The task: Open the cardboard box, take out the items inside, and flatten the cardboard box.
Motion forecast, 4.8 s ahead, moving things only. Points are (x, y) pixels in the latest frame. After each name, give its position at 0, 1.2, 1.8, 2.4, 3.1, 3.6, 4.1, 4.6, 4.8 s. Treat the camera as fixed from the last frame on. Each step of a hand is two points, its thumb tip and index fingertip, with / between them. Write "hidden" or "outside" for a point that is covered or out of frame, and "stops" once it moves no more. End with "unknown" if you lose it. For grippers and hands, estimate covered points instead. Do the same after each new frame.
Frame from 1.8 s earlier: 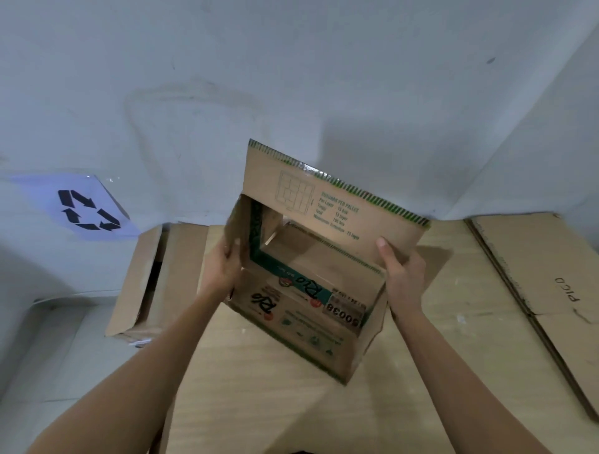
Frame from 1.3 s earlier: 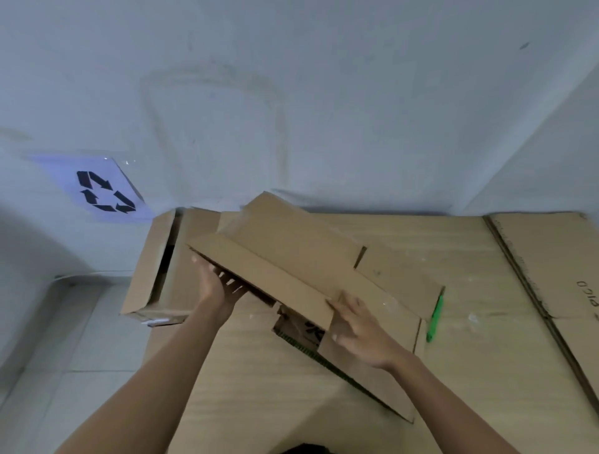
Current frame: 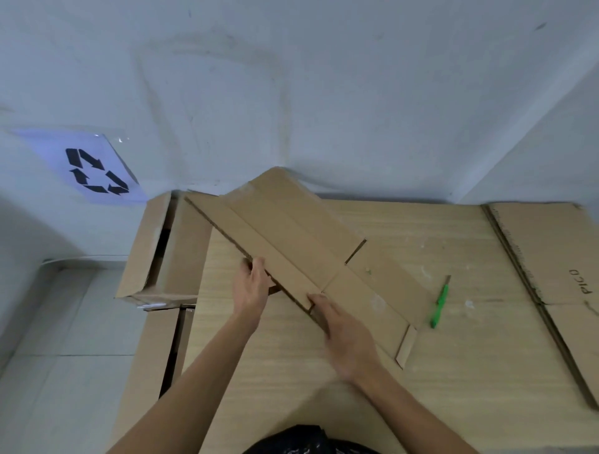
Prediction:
brown cardboard box with green print inside: (314, 262) (325, 231) (324, 291) (323, 293) (492, 296) outside outside outside outside
left hand: (258, 257)/(262, 265) (246, 203)/(250, 204) (315, 307)/(310, 274) (285, 299)/(254, 276) (415, 264)/(417, 267) (582, 308)/(568, 301) (590, 341)/(547, 321) (587, 340)/(542, 324) (578, 330)/(530, 313)
right hand: (325, 324)/(311, 285) (391, 255)/(394, 250) (336, 307)/(348, 280) (365, 301)/(392, 286) (553, 300)/(547, 299) outside outside outside outside

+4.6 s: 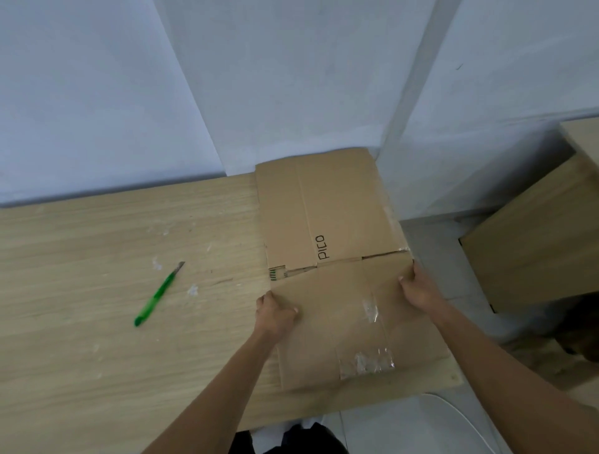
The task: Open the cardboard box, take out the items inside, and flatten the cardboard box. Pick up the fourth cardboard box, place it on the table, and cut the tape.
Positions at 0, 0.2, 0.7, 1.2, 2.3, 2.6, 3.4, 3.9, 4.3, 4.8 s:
brown cardboard box with green print inside: (339, 262) (338, 261) (305, 239) stops
left hand: (296, 308)/(274, 296) (278, 301)/(254, 287) (98, 332)/(99, 316) outside outside outside outside outside outside outside
right hand: (401, 278)/(410, 265) (391, 276)/(408, 248) (174, 283)/(179, 266) outside outside outside outside outside outside outside

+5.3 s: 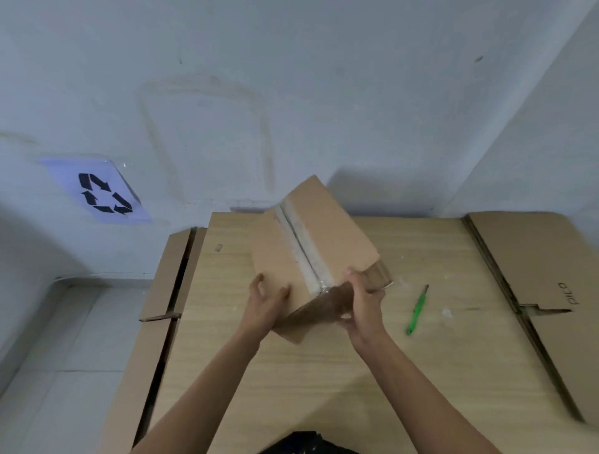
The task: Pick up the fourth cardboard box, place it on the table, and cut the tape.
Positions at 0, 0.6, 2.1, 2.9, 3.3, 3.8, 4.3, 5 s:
taped cardboard box with white and red inside: (314, 255) (321, 275) (325, 302) (323, 303) (322, 305) (324, 304) (316, 300) (327, 299)
green utility knife: (417, 311) (420, 310) (330, 273) (286, 258) (284, 258) (299, 269) (333, 296) (400, 343)
left hand: (288, 283)/(262, 275) (322, 307)/(304, 318) (274, 257)/(263, 258) (266, 255)/(264, 263) (266, 255)/(264, 260) stops
right hand: (343, 270)/(361, 280) (412, 299)/(416, 309) (317, 261)/(330, 269) (283, 254)/(291, 259) (284, 255)/(290, 259) (298, 267)/(303, 272) (334, 292)/(340, 300) (399, 337)/(410, 347)

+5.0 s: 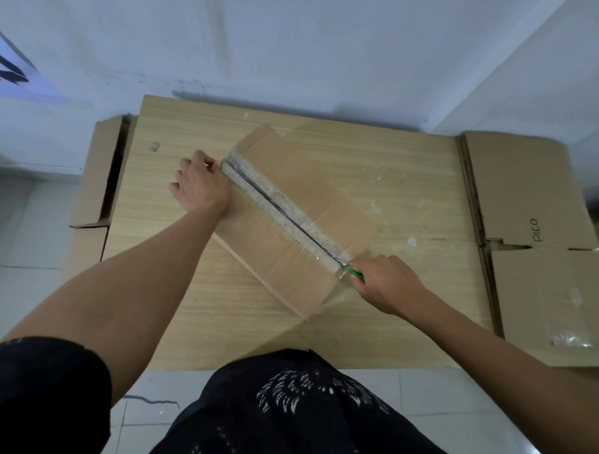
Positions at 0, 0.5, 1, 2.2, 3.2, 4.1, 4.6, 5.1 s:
green utility knife: (357, 274) (386, 295) (371, 316) (362, 305) (360, 314) (367, 305) (363, 294) (391, 278)
left hand: (211, 164)/(209, 163) (226, 168)/(217, 155) (375, 249)/(353, 214) (363, 232)/(349, 230) (375, 236)/(345, 229) (329, 294)/(318, 294) (330, 288)/(323, 293) (324, 275)/(320, 273)
right hand: (357, 269)/(367, 280) (385, 294)/(389, 304) (369, 287)/(358, 296) (356, 284)/(346, 294) (352, 290)/(343, 305) (359, 301)/(356, 300) (357, 291)/(357, 294) (382, 272)/(389, 286)

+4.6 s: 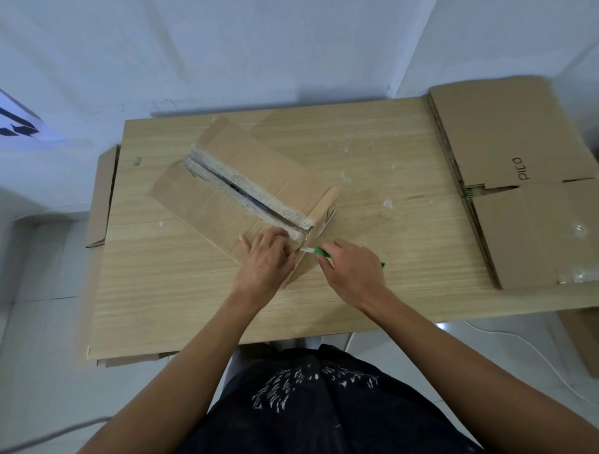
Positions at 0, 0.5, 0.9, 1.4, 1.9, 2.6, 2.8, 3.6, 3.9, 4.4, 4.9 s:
taped cardboard box with white and red inside: (248, 197) (246, 195) (250, 200) (238, 164) (235, 168) (213, 188) (196, 202) (205, 201) (203, 198) (203, 199) (200, 202)
green utility knife: (328, 254) (354, 234) (287, 279) (320, 245) (259, 242) (301, 225) (312, 221) (302, 248) (303, 249) (292, 224) (308, 234)
left hand: (293, 252)/(287, 258) (285, 241)/(283, 240) (199, 195)/(168, 172) (192, 186)/(153, 146) (200, 185)/(163, 156) (239, 212)/(224, 182) (252, 199)/(230, 170) (296, 188)/(268, 170) (295, 190)/(278, 186) (289, 189)/(272, 192) (285, 209)/(277, 197)
right hand: (319, 251)/(324, 256) (343, 230)/(355, 243) (259, 287)/(280, 272) (301, 236)/(305, 236) (239, 230)/(241, 234) (279, 208)/(282, 194) (299, 196)/(297, 198) (296, 226)/(285, 243) (296, 228)/(287, 245) (289, 221)/(285, 244) (306, 233)/(304, 252)

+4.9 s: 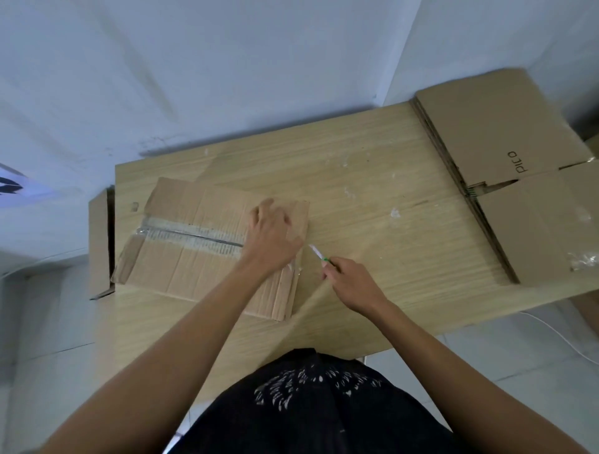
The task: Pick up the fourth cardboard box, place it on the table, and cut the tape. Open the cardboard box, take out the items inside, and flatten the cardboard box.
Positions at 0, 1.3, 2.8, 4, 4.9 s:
taped cardboard box with white and red inside: (213, 246) (218, 250) (240, 216) (216, 228) (196, 247)
green utility knife: (328, 262) (327, 244) hidden (347, 235) (347, 235)
left hand: (300, 240)/(289, 229) (279, 287)/(279, 298) (184, 279)/(177, 278) (237, 253)/(229, 225) (118, 300)/(154, 304)
right hand: (325, 261)/(326, 280) (317, 242)/(327, 247) (331, 224)/(329, 212) (266, 258)/(293, 225) (245, 253)/(293, 206)

